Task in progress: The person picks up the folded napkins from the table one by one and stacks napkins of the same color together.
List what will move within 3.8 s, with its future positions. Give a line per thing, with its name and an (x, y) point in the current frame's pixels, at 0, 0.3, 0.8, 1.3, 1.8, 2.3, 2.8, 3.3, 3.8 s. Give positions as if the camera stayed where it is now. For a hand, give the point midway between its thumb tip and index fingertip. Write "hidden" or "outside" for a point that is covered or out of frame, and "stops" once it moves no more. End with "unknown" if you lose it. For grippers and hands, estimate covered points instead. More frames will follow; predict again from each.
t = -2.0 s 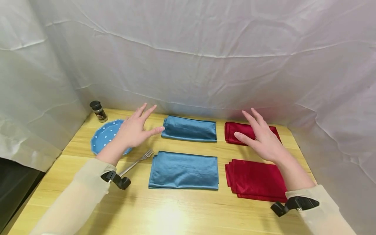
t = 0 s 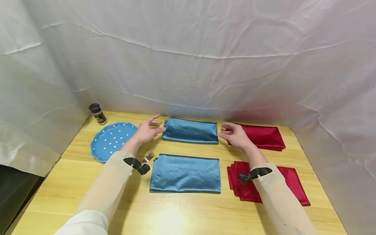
left hand: (164, 121) (166, 124) (167, 128) (170, 130) (169, 127) stops
right hand: (221, 129) (218, 130) (215, 132) (215, 134) (214, 129) (214, 129) (214, 130) (216, 129) (218, 131)

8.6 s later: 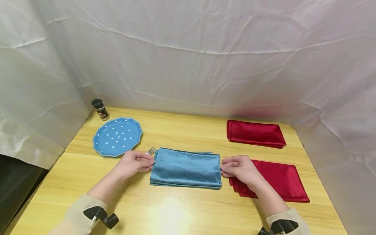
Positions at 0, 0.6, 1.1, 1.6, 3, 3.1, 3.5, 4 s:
left hand: (155, 161) (163, 154) (182, 147) (200, 142) (226, 132) (227, 131) (227, 129) (234, 127)
right hand: (222, 164) (239, 156) (257, 149) (275, 143) (285, 135) (286, 134) (282, 136) (281, 138)

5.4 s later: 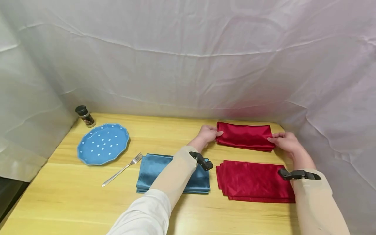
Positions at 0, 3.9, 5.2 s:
folded red satin napkin: (245, 136) (259, 167) hidden
left hand: (222, 130) (229, 161) unknown
right hand: (269, 138) (289, 166) unknown

